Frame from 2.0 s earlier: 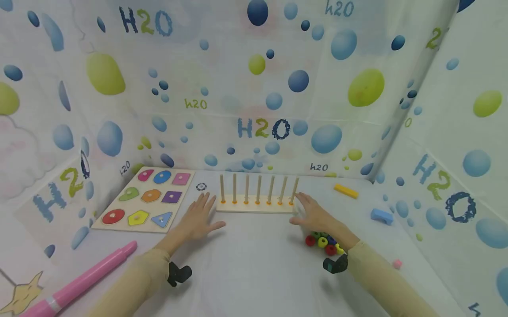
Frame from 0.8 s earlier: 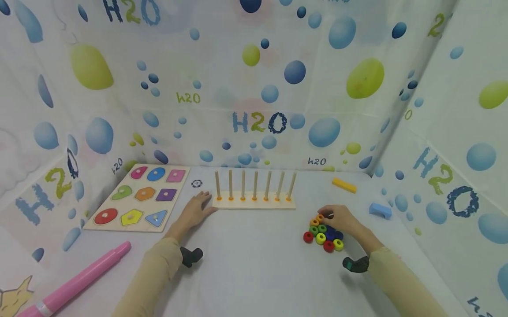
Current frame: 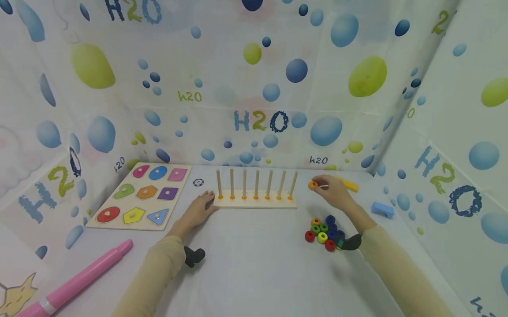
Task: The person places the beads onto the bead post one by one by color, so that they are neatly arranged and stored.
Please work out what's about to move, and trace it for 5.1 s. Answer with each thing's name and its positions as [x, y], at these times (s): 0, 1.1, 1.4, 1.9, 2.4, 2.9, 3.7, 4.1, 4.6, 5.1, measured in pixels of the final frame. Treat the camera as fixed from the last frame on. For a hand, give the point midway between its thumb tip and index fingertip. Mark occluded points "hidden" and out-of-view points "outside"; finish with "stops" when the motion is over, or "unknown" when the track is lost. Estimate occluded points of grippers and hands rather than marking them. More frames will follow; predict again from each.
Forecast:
orange bead: [313, 185] [222, 168] [218, 171] [221, 195] stops
orange bead: [316, 222] [316, 222] [316, 222] [316, 222] [316, 222] [316, 222] [314, 221] [313, 214] [293, 190] [249, 169]
right hand: [306, 184] [215, 167] [211, 169] [218, 164] [259, 173] [298, 199] [307, 219] [305, 211] [286, 189] [243, 168]

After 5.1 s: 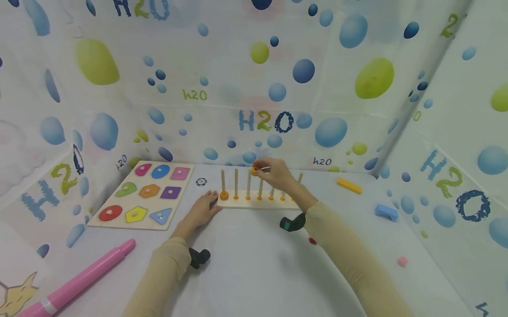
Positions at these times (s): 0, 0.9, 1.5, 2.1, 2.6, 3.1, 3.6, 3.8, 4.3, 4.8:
orange bead: [255, 170] [222, 168] [224, 191] stops
green bead: [320, 230] [320, 230] [320, 230] [320, 230] [320, 230] [319, 230] [316, 228] [311, 216] [275, 181] [240, 169]
right hand: [248, 169] [214, 165] [226, 162] [275, 187] [304, 214] [309, 228] [309, 225] [303, 212] [268, 177] [234, 163]

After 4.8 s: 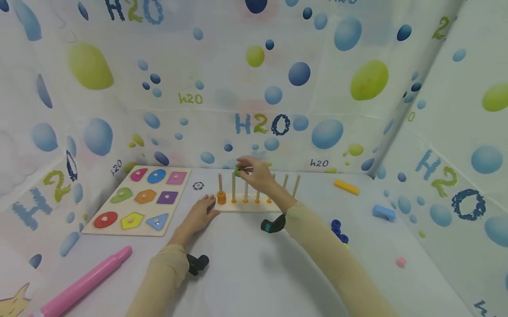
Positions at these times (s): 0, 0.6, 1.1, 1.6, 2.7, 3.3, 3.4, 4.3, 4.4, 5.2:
green bead: [237, 172] [241, 195] stops
green bead: [327, 231] [327, 231] [327, 231] [327, 231] [327, 231] [327, 227] [326, 226] [255, 174] [244, 173] [237, 193]
right hand: [231, 166] [227, 166] [238, 168] [270, 185] [310, 204] [320, 224] [319, 223] [251, 170] [239, 168] [231, 166]

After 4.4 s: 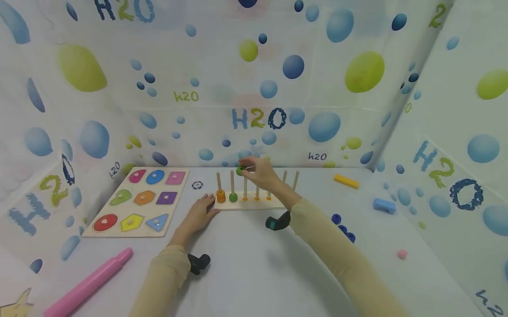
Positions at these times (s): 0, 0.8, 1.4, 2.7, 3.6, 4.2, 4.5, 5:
green bead: [240, 171] [234, 191] stops
red bead: hidden hidden hidden [315, 230] [272, 175] [249, 167] [246, 167] [247, 194]
right hand: [234, 166] [226, 164] [261, 170] [306, 228] [265, 174] [243, 164] [239, 164] [250, 166]

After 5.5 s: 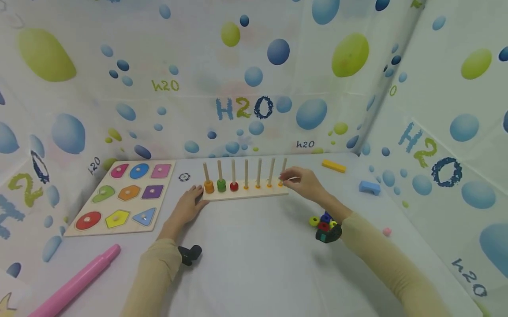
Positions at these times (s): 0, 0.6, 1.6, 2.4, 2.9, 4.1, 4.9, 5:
red bead: [324, 226] [324, 226] [323, 227] [279, 181] [236, 159] [234, 181] stops
right hand: [276, 179] [304, 211] [315, 226] [272, 179] [229, 157] [251, 155] [299, 202] [301, 207]

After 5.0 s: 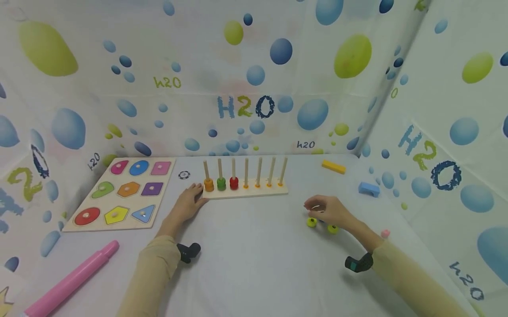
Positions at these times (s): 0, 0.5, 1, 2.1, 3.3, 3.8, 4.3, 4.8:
yellow bead: [312, 222] [310, 222] [298, 203] [246, 158] [246, 185] stops
right hand: [300, 209] [301, 221] [289, 201] [237, 155] [291, 176] [313, 204] [323, 220] [321, 221]

